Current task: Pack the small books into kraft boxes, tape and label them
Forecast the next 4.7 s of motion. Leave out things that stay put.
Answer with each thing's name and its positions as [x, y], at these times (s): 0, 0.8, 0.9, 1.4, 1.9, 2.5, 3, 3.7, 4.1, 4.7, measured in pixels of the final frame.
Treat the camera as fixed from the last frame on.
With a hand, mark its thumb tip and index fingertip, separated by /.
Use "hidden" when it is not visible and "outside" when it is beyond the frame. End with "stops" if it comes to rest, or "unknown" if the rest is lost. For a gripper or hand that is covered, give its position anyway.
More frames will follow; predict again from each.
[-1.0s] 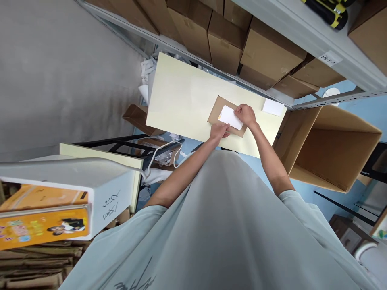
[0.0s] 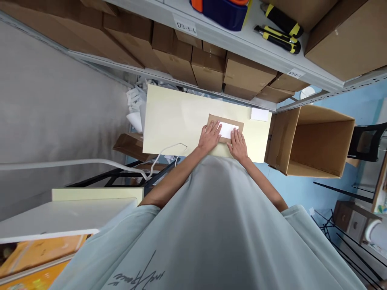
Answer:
white label: [227, 130] [226, 130] [226, 130] [212, 122] [202, 124] stops
small flat kraft box: [226, 129] [226, 129] [226, 129] [209, 123] [200, 124] stops
orange and blue tape dispenser: [221, 11] [221, 11] [221, 11] [221, 11] [221, 11] [218, 23] [224, 101] [227, 124] [232, 140] [238, 159]
left hand: [221, 135]/[223, 124] [210, 133]/[213, 122] [206, 131]/[206, 121] [196, 122]/[194, 115] [184, 75]/[179, 51] [186, 75]/[187, 62] [198, 126]/[201, 119] [177, 141]/[187, 134] [197, 146]/[205, 148] [221, 159]/[222, 161]
right hand: [226, 142]/[230, 131] [233, 137]/[236, 128] [239, 137]/[244, 129] [226, 132]/[228, 125] [228, 36]/[238, 3] [201, 33]/[212, 31] [202, 116]/[206, 113] [221, 142]/[223, 140] [227, 155]/[234, 152] [237, 168]/[244, 164]

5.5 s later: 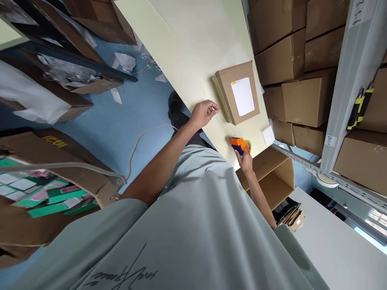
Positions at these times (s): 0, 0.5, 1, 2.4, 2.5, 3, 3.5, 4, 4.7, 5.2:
white label: [243, 97] [243, 97] [246, 96] [246, 111] [245, 112] [234, 110] [234, 114] [233, 117] [229, 108] [232, 96]
small flat kraft box: [236, 93] [236, 93] [240, 92] [240, 108] [240, 111] [233, 108] [232, 111] [230, 115] [225, 108] [228, 98]
orange and blue tape dispenser: [240, 146] [239, 142] [239, 144] [251, 145] [250, 140] [236, 132] [228, 147] [251, 145] [239, 134] [227, 133]
left hand: [217, 112]/[218, 112] [222, 106]/[224, 105] [242, 112]/[234, 105] [237, 138]/[241, 126] [234, 140]/[238, 130] [252, 115]/[249, 99] [247, 124]/[246, 114] [240, 131]/[243, 124] [245, 123]/[242, 107] [233, 121]/[238, 112]
right hand: [234, 149]/[240, 149] [233, 145]/[239, 144] [232, 146]/[238, 145] [247, 150]/[248, 147] [248, 145]/[247, 140] [235, 139]/[232, 134] [229, 153]/[227, 147] [247, 150]/[248, 148] [238, 140]/[236, 136] [226, 141]/[224, 134]

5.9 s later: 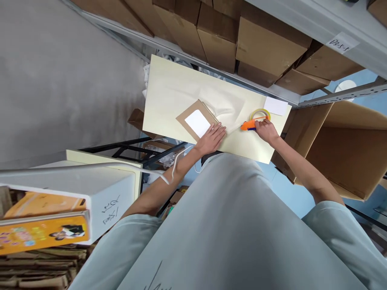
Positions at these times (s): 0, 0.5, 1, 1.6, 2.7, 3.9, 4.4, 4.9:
white label: [198, 123] [203, 118] [218, 122] [203, 131] [227, 132] [190, 137] [215, 137] [220, 137]
small flat kraft box: [199, 122] [207, 126] [211, 129] [212, 128] [219, 135] [188, 138] [215, 138] [221, 137]
orange and blue tape dispenser: [256, 121] [237, 122] [240, 136] [272, 136] [262, 111] outside outside outside
left hand: [222, 140]/[227, 132] [212, 115]/[194, 102] [226, 128]/[226, 110] [229, 130]/[232, 117] [235, 142]/[230, 121] [218, 24]/outside [207, 132]/[201, 120] [210, 141]/[200, 129]
right hand: [258, 128]/[257, 125] [241, 127]/[239, 125] [245, 141]/[242, 138] [269, 143]/[272, 139] [253, 118]/[260, 113] outside [249, 129]/[253, 129] [231, 138]/[236, 128]

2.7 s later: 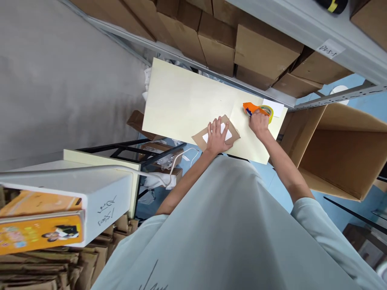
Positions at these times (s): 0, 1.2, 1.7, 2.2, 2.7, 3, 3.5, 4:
white label: [225, 131] [188, 134] [213, 136] [217, 136] [223, 134] hidden hidden hidden
small flat kraft box: [216, 135] [186, 136] [213, 137] [218, 136] [222, 135] [243, 128] [247, 134] [243, 138]
orange and blue tape dispenser: [258, 111] outside outside stops
left hand: [233, 142]/[227, 121] [215, 28]/outside [205, 131]/[199, 120] [208, 141]/[198, 129] [214, 136]/[208, 136] [226, 126]/[222, 122] [240, 134]/[227, 118] [228, 130]/[227, 124]
right hand: [249, 119]/[256, 113] outside [245, 129]/[250, 129] [229, 137]/[233, 128] [238, 135]/[239, 127] [256, 135]/[260, 129] [241, 142]/[243, 131] [259, 140]/[266, 134]

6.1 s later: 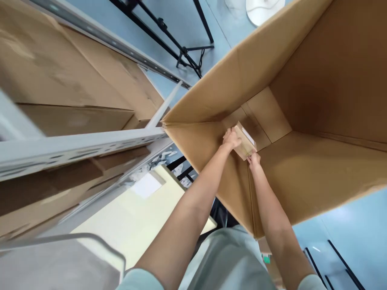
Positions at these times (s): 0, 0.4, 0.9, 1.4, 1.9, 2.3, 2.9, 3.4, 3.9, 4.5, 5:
white label: [248, 135] [236, 130] hidden hidden hidden hidden hidden hidden hidden hidden hidden
small flat kraft box: [244, 142] [233, 134] [226, 124] hidden hidden hidden hidden hidden hidden hidden hidden
left hand: [240, 139]/[236, 129] [232, 130]/[227, 122] [235, 136]/[233, 132] [226, 207]/[230, 194] outside outside outside outside outside outside outside
right hand: [253, 148]/[249, 149] [238, 140]/[236, 140] [232, 140]/[231, 141] unknown

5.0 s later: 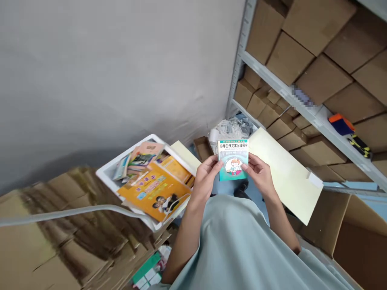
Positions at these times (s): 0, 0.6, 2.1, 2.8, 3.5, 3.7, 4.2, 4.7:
small teal and white book: [233, 160] [309, 157] [306, 147] [317, 154] [319, 148] [318, 150] [317, 153] [318, 149]
left hand: [224, 161]/[226, 156] [315, 153]/[307, 154] [309, 148]/[300, 146] [317, 149]/[308, 150] [322, 153]/[319, 150] [319, 152]/[317, 148] [319, 151]/[310, 150] [321, 152]/[320, 148]
right hand: [242, 164]/[240, 152] [324, 159]/[309, 155] [315, 152]/[314, 150] [331, 152]/[319, 152] [321, 147]/[319, 147] [328, 148]/[319, 151] [330, 149]/[318, 152] [325, 149]/[323, 147]

